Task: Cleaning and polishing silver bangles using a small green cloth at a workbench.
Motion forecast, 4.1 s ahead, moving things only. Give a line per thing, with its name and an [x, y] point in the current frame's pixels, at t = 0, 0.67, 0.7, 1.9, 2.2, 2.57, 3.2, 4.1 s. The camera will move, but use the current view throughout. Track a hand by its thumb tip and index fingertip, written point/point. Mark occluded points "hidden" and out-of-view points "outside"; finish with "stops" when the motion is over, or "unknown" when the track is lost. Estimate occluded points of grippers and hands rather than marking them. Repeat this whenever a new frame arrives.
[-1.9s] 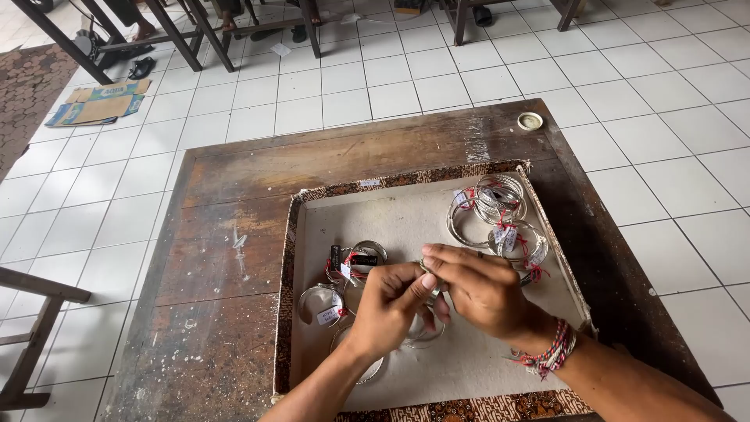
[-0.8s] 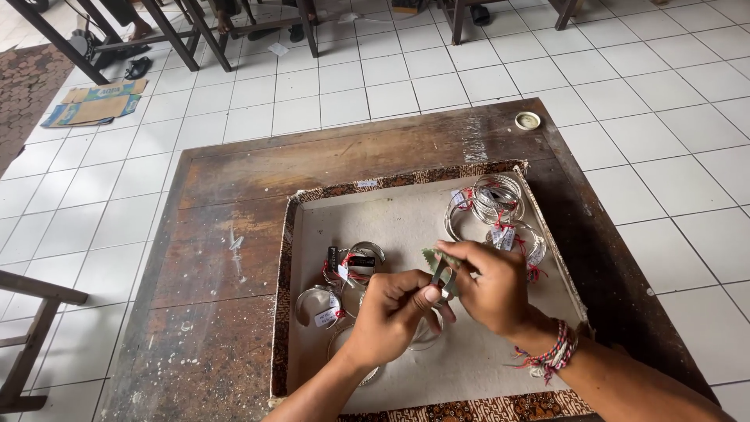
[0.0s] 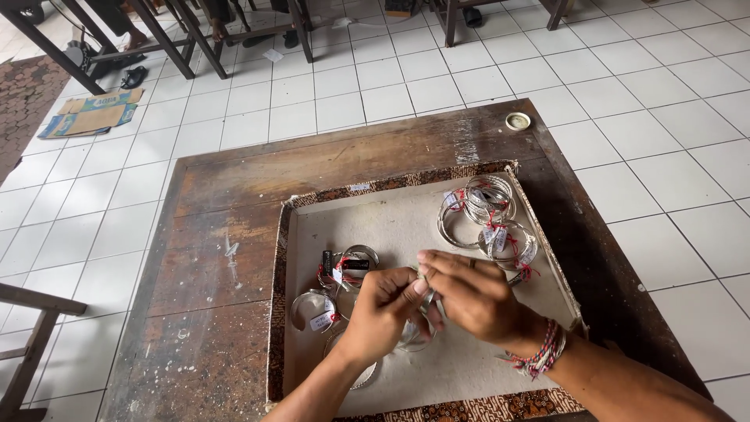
wide split-band silver cuff bangle: [427, 293] [426, 286] [422, 292] [412, 272] [415, 275] [417, 271] [426, 286] [429, 277]
small green polishing cloth: [423, 274] [426, 268] [426, 269] [423, 260] [419, 259] [415, 258] [421, 269] [430, 261]
left hand: [431, 282]/[435, 305] [426, 280]/[427, 303] [424, 278]/[427, 302] [410, 265]/[421, 283] [414, 269]/[424, 287] [413, 268]/[424, 286] [432, 294]/[431, 317] [425, 288]/[431, 308]
right hand: [441, 277]/[424, 268] [426, 266]/[423, 252] [427, 267]/[423, 250] [435, 267]/[412, 238] [424, 263]/[417, 252] [428, 260]/[417, 251] [423, 271]/[418, 249] [439, 258]/[432, 242]

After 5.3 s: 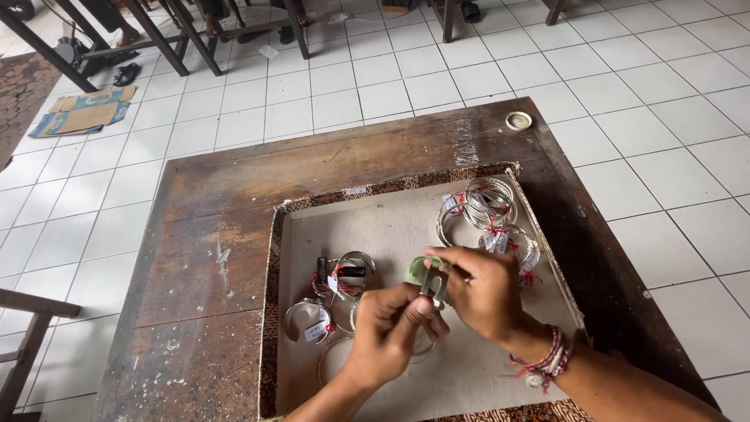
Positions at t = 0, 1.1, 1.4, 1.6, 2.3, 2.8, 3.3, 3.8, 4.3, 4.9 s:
wide split-band silver cuff bangle: [432, 286] [423, 287] [422, 299] [420, 293] [402, 276] [422, 302] [414, 295] [416, 300] [430, 285] [429, 297]
left hand: [431, 301]/[436, 321] [418, 292]/[429, 306] [420, 293]/[428, 319] [419, 290]/[428, 312] [387, 268]/[410, 280] [426, 301]/[435, 321] [415, 287]/[413, 312] [419, 286]/[420, 317] [437, 311]/[443, 318] [435, 307]/[442, 325]
right hand: [442, 263]/[428, 250] [440, 270]/[428, 254] [442, 273]/[420, 265] [456, 272]/[426, 258] [432, 278]/[430, 252] [429, 274]/[419, 268] [436, 276]/[407, 262] [429, 275]/[411, 270] [442, 263]/[422, 247] [439, 270]/[416, 259]

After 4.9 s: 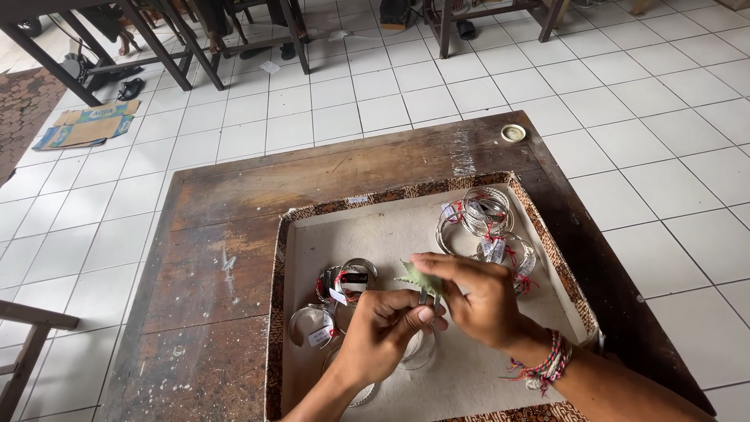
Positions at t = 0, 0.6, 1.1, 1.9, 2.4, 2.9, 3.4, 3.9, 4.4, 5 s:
wide split-band silver cuff bangle: [429, 299] [430, 310] [435, 294] [412, 277] [402, 269] [440, 285] [450, 292] [434, 296] [439, 299] [446, 295]
small green polishing cloth: [422, 279] [421, 285] [422, 277] [438, 250] [440, 255] [434, 259] [438, 262] [434, 261] stops
left hand: [436, 308]/[442, 326] [431, 302]/[436, 324] [441, 316]/[447, 332] [425, 310]/[438, 300] [414, 299]/[420, 295] [435, 309]/[428, 305] [451, 326]/[436, 294] [437, 308]/[435, 300] [444, 316]/[436, 297] [439, 309]/[438, 303]
right hand: [438, 273]/[416, 262] [439, 281]/[418, 274] [440, 273]/[417, 262] [435, 258]/[431, 251] [450, 253]/[445, 243] [431, 269]/[425, 261] [445, 261]/[445, 248] [437, 263]/[430, 250] [429, 266]/[432, 273] [432, 266]/[428, 261]

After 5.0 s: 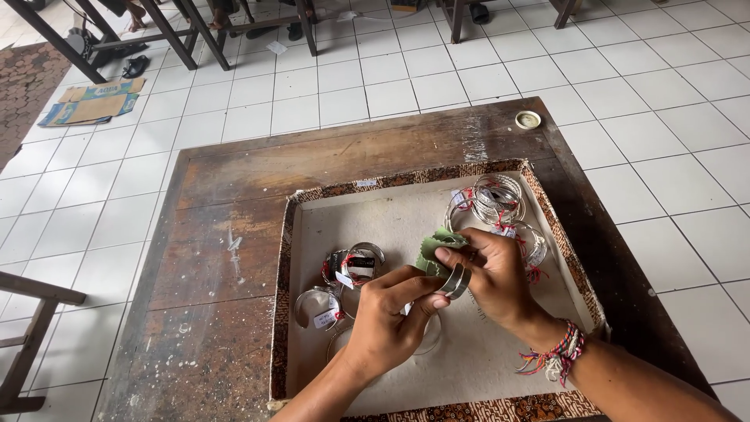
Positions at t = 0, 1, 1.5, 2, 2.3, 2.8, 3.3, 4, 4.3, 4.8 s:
wide split-band silver cuff bangle: [454, 281] [461, 288] [447, 293] [459, 293] [459, 299] [455, 286] [465, 298] [459, 295] [447, 283] [454, 274]
small green polishing cloth: [438, 250] [438, 259] [447, 257] [441, 258] [448, 259] [438, 255] [442, 268] [436, 260] [443, 249] [452, 240]
left hand: [445, 295]/[445, 289] [449, 305]/[450, 297] [457, 307]/[448, 298] [449, 305]/[449, 304] [449, 310]/[443, 311] [443, 295]/[434, 307] [449, 312]/[451, 313] [445, 306]/[443, 307] [437, 290]/[421, 310] [453, 297]/[443, 272]
right hand: [440, 252]/[435, 247] [436, 265]/[438, 261] [447, 248]/[453, 244] [435, 262]/[435, 269] [447, 250]/[455, 247] [429, 255]/[461, 275] [430, 275]/[446, 283] [428, 266]/[429, 269] [439, 243]/[466, 264] [448, 236]/[458, 244]

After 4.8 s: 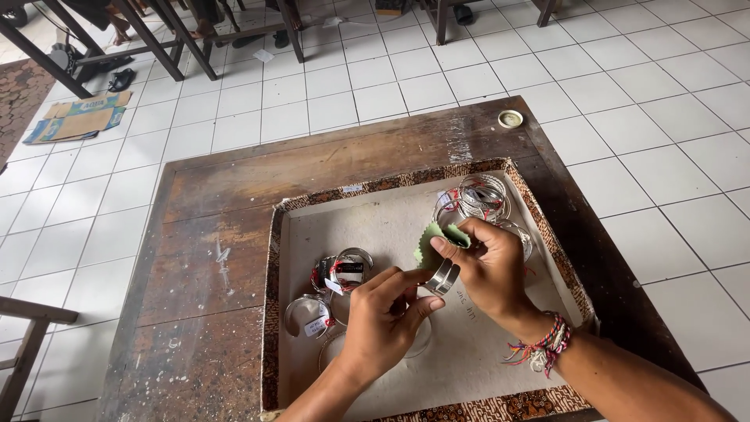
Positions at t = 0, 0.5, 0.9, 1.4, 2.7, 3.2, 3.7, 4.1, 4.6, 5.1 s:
wide split-band silver cuff bangle: [443, 277] [421, 264] [398, 250] [403, 252] [436, 283] [452, 281] [439, 277] [406, 247] [404, 253] [394, 271]
small green polishing cloth: [439, 243] [437, 237] [431, 250] [434, 246] [425, 258] [426, 259] [436, 248] [443, 230] [432, 244] [395, 256]
left hand: [442, 300]/[432, 275] [416, 281]/[409, 266] [388, 262]/[394, 256] [403, 270]/[397, 242] [437, 302]/[425, 318] [423, 297]/[442, 297] [432, 293]/[432, 317] [399, 269]/[408, 277] [403, 268]/[412, 281] [403, 276]/[406, 300]
right hand: [435, 238]/[446, 247] [432, 241]/[451, 256] [425, 265]/[422, 247] [431, 252]/[424, 241] [435, 253]/[431, 257] [424, 258]/[424, 257] [447, 245]/[442, 236] [459, 243]/[438, 223] [450, 254]/[443, 239] [415, 273]/[400, 258]

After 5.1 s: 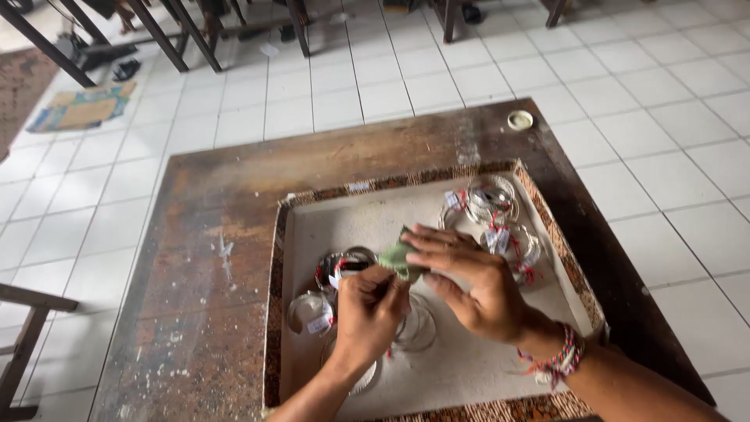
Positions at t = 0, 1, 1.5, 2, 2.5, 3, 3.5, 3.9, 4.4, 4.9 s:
wide split-band silver cuff bangle: [400, 272] [408, 276] [431, 284] [433, 293] [440, 281] [417, 249] [399, 248] stops
small green polishing cloth: [402, 257] [410, 255] [426, 261] [429, 270] [426, 263] [432, 272] [433, 238] [405, 253] [413, 261] [434, 260]
left hand: [409, 277]/[412, 302] [415, 270]/[402, 305] [440, 296]/[419, 309] [431, 294]/[421, 312] [435, 302]/[433, 311] [409, 275]/[407, 277] [397, 262]/[401, 275] [413, 271]/[423, 281] [415, 279]/[407, 296] [394, 267]/[399, 276]
right hand: [423, 275]/[407, 259] [448, 254]/[414, 250] [466, 253]/[438, 243] [438, 262]/[427, 248] [428, 261]/[426, 250] [437, 267]/[436, 265] [444, 241]/[440, 237] [434, 260]/[415, 247] [453, 259]/[416, 251] [432, 258]/[425, 251]

